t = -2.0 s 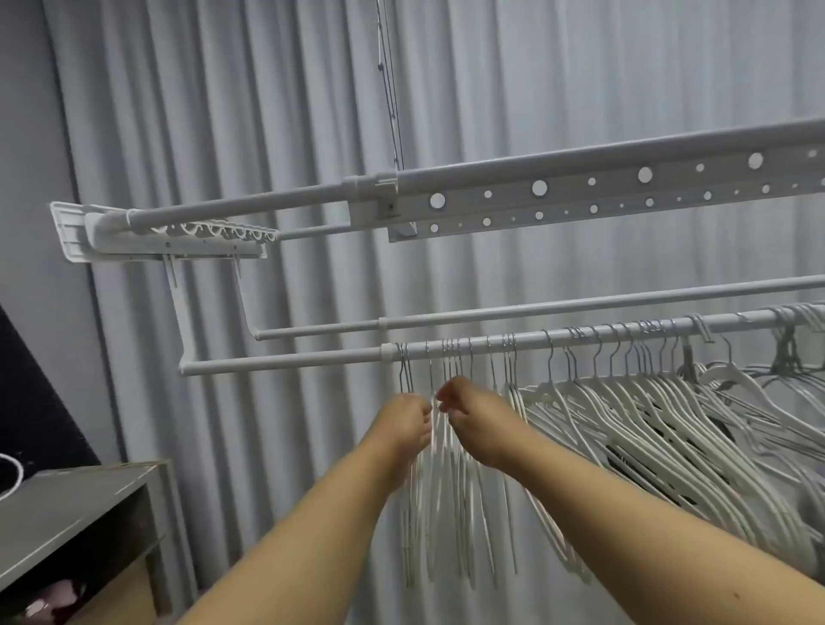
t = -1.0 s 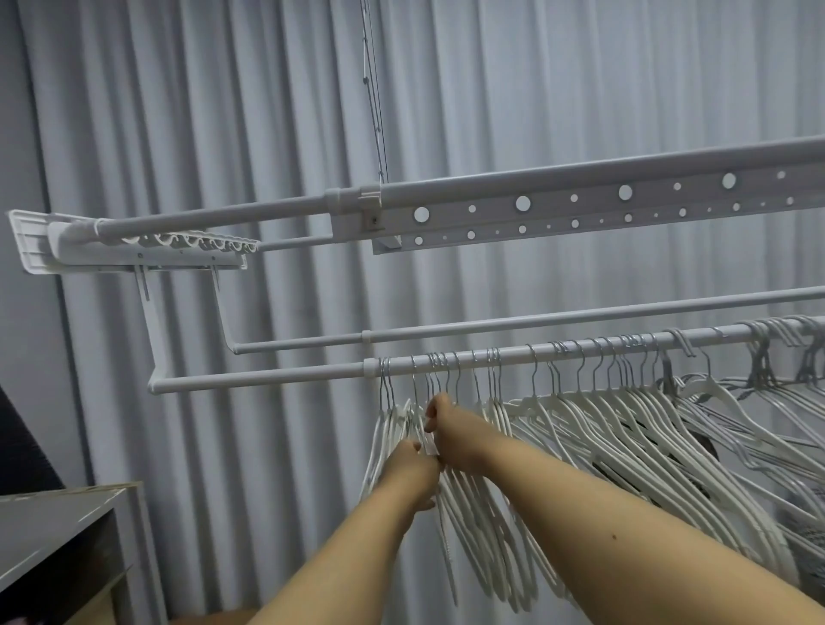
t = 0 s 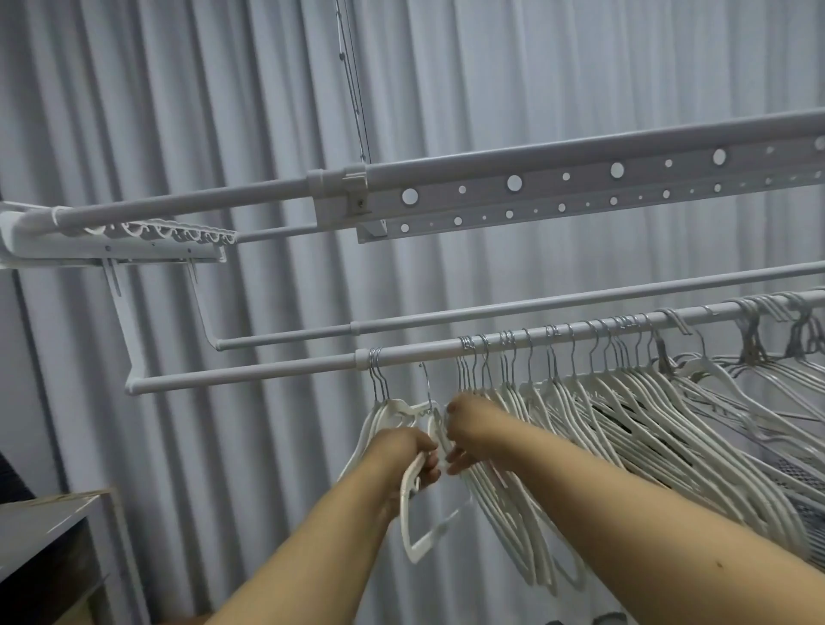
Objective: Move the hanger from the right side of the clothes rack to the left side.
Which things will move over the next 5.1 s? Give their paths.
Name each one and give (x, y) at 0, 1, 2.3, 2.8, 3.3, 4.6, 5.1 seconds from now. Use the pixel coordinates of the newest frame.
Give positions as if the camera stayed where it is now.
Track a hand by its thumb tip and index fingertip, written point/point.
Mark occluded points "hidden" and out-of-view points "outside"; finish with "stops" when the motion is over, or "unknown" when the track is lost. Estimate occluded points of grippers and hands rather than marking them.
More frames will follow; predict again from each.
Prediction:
white plastic hanger: (423, 477) (520, 512) (390, 474) (398, 461) hidden hidden hidden
white plastic hanger: hidden hidden (460, 449) (473, 471) (438, 462) (522, 492) (490, 511)
left hand: (428, 452)/(436, 448) (355, 504)/(374, 489) (378, 427)/(384, 411) (481, 462)/(492, 478) (444, 428)/(453, 437) (377, 487)/(373, 448) (383, 487)/(378, 453)
right hand: (455, 430)/(449, 426) (577, 423)/(562, 447) (454, 396)/(440, 390) (481, 420)/(475, 416) (476, 417)/(467, 426) (605, 433)/(581, 450) (515, 399)/(502, 417)

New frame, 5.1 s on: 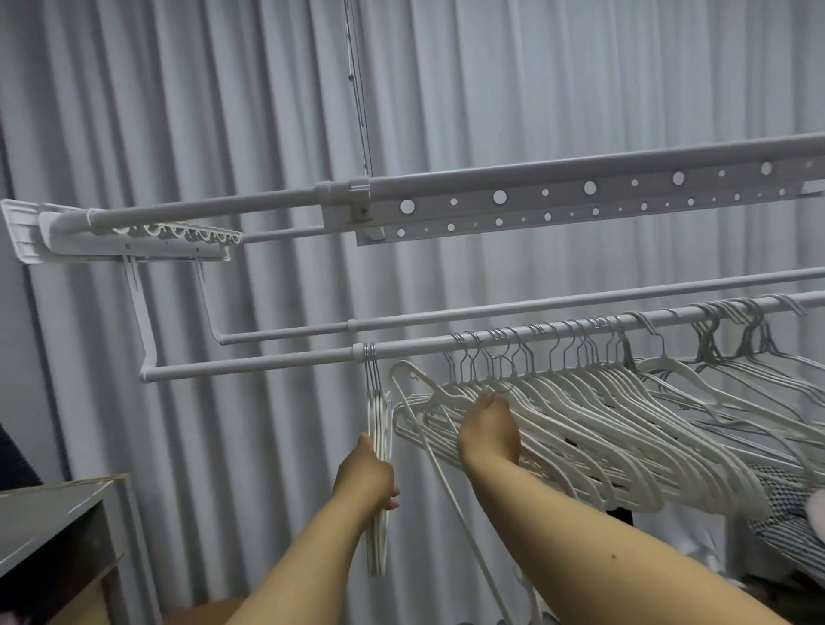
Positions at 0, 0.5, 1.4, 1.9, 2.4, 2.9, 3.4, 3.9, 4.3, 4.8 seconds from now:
white plastic hanger: (467, 477) (414, 447) (408, 429) (408, 429) (408, 429) hidden hidden hidden hidden hidden
white plastic hanger: hidden hidden (465, 463) (447, 447) (440, 452) (461, 471) (488, 461) (496, 473) (430, 459) (403, 453)
left hand: (377, 467)/(373, 439) (376, 450)/(388, 439) (443, 452)/(439, 444) (447, 448)/(459, 456) (443, 432)/(451, 439) (444, 403)/(456, 437) (382, 464)/(360, 420) (384, 466)/(380, 429) (392, 457)/(383, 425) (389, 448)/(376, 431)
right hand: (495, 388)/(483, 406) (399, 386)/(401, 379) (466, 399)/(451, 401) (455, 394)/(447, 406) (455, 399)/(456, 427) (468, 406)/(459, 430) (556, 407)/(537, 430) (528, 400)/(512, 420) (418, 389)/(419, 389) (403, 407)/(403, 396)

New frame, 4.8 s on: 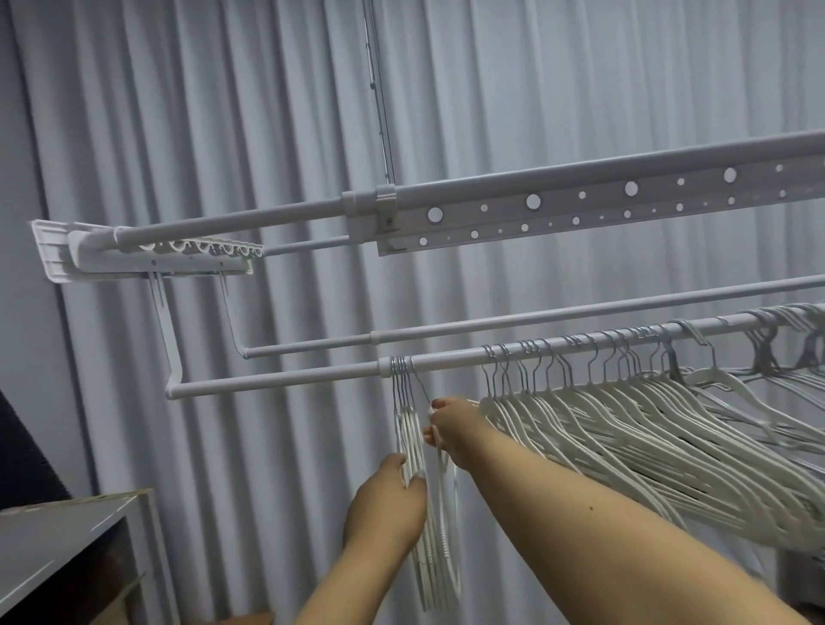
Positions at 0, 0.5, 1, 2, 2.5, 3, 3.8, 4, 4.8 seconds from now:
white plastic hanger: (442, 483) (477, 496) (477, 496) (477, 496) (477, 496) hidden hidden hidden hidden
white plastic hanger: hidden (505, 477) (507, 480) (493, 479) (512, 475) (555, 508) (486, 484) (467, 483) (469, 497)
left hand: (419, 471)/(405, 451) (455, 447)/(449, 425) (514, 487)/(511, 477) (494, 429)/(495, 445) (459, 395)/(479, 430) (414, 491)/(390, 455) (422, 486)/(417, 467) (419, 482)/(415, 466) (434, 451)/(412, 431)
right hand: (432, 424)/(431, 412) (498, 398)/(489, 414) (525, 399)/(506, 431) (493, 423)/(487, 443) (521, 432)/(516, 443) (617, 449)/(598, 472) (452, 404)/(457, 392) (449, 414)/(443, 401) (512, 436)/(510, 419)

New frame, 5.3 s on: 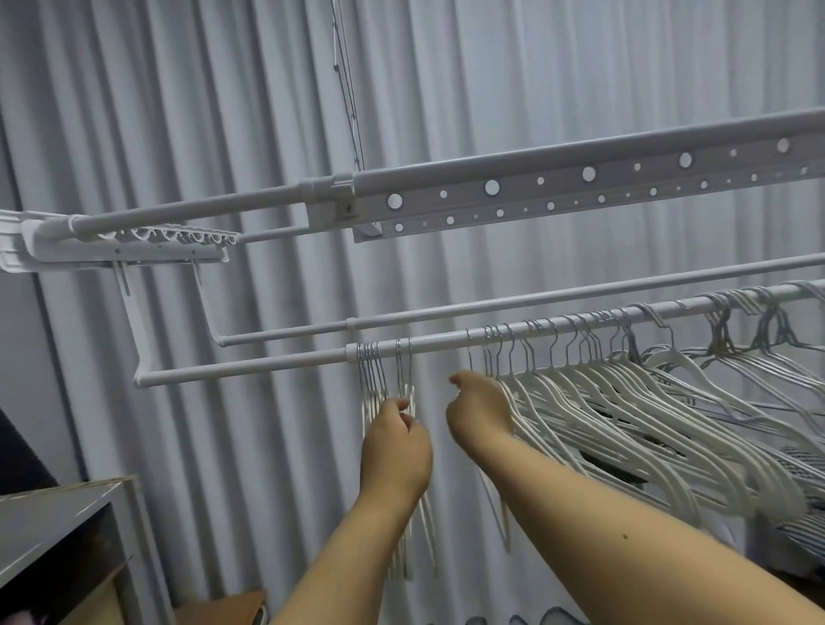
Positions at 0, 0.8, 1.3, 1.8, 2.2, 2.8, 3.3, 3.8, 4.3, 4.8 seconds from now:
white plastic hanger: (420, 477) (425, 423) (425, 423) hidden hidden hidden hidden hidden hidden hidden
white plastic hanger: (483, 464) (465, 438) (473, 464) (483, 449) (522, 462) (515, 457) (510, 457) (484, 440) (444, 457) (428, 439)
left hand: (408, 420)/(403, 396) (461, 435)/(467, 428) (474, 428)/(479, 429) (438, 415)/(432, 399) (417, 470)/(411, 420) (406, 465)/(404, 422) (403, 463)/(400, 423) (411, 466)/(406, 423) (404, 460)/(399, 423) (460, 426)/(465, 402)
right hand: (469, 398)/(454, 371) (495, 386)/(479, 417) (508, 394)/(492, 423) (536, 405)/(521, 417) (603, 406)/(587, 422) (590, 412)/(576, 421) (583, 414)/(572, 421) (514, 390)/(506, 393) (430, 391)/(432, 379) (503, 398)/(504, 382)

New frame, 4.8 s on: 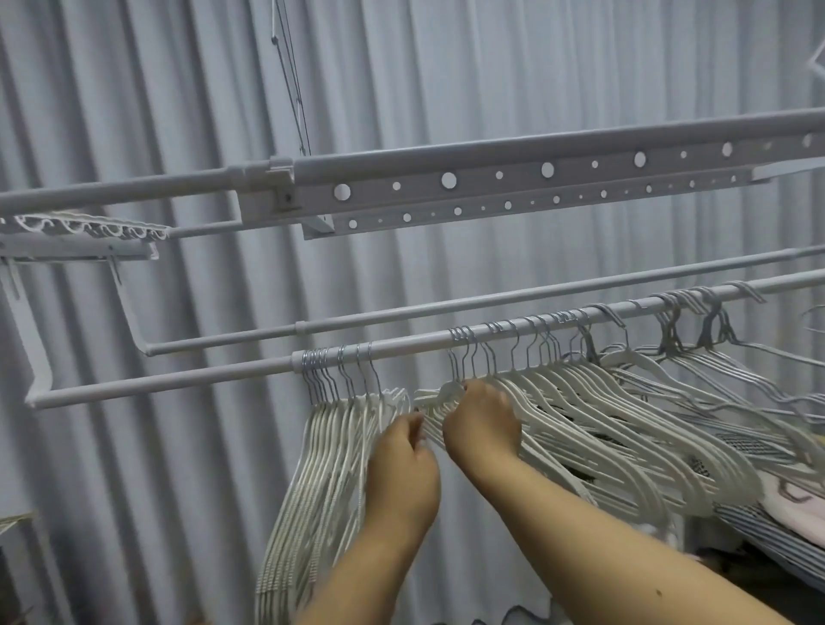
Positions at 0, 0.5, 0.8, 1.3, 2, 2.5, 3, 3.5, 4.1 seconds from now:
white plastic hanger: hidden (490, 469) (500, 445) (531, 512) (517, 497) (560, 516) (436, 470) (385, 473) (427, 471)
left hand: (419, 440)/(425, 412) (460, 454)/(456, 447) (433, 436)/(449, 435) (438, 438)/(444, 441) (406, 464)/(381, 432) (384, 485)/(375, 433) (378, 484)/(374, 431) (381, 455)/(377, 424) (457, 458)/(455, 434)
right hand: (465, 406)/(466, 389) (462, 395)/(441, 424) (470, 397)/(445, 435) (473, 414)/(462, 435) (556, 408)/(528, 431) (569, 411)/(551, 427) (418, 385)/(414, 380) (405, 402)/(401, 390) (490, 405)/(489, 407)

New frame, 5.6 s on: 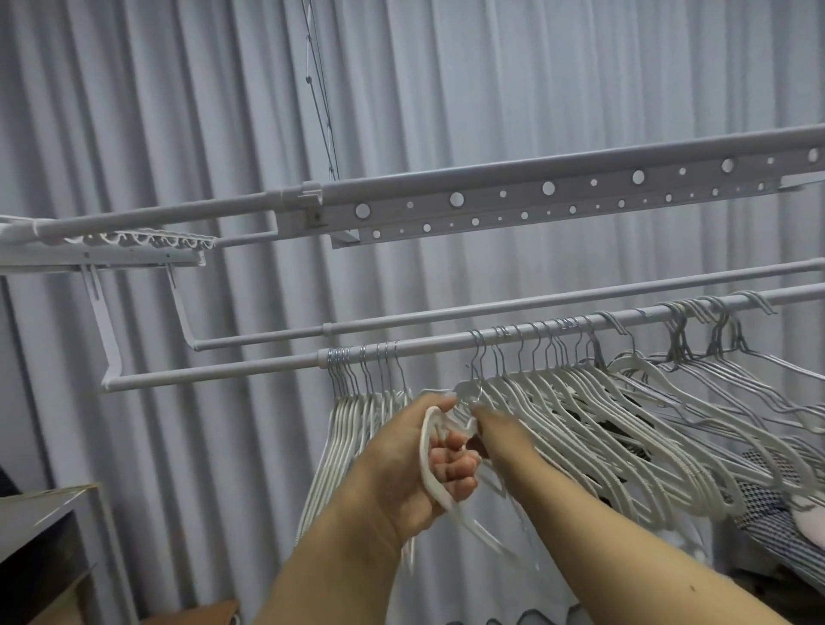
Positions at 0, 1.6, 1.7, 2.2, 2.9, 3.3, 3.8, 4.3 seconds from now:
white plastic hanger: (470, 490) (439, 459) (428, 458) (424, 446) (424, 446) (424, 446) hidden hidden
white plastic hanger: hidden hidden hidden (477, 433) (450, 431) (483, 425) stops
white plastic hanger: hidden hidden hidden hidden (500, 438) (520, 446) (500, 433) (497, 458)
left hand: (459, 396)/(465, 445) (409, 461)/(399, 447) (407, 462)/(398, 448) (407, 437)/(402, 427) (468, 433)/(478, 424) (512, 440)/(524, 448) (498, 424)/(513, 441) (498, 407)/(497, 429)
right hand: (469, 406)/(461, 430) (421, 396)/(421, 388) (415, 401)/(416, 393) (484, 396)/(503, 390) (515, 404)/(507, 382) (529, 385)/(520, 376) (514, 363)/(497, 406) (512, 391)/(500, 417)

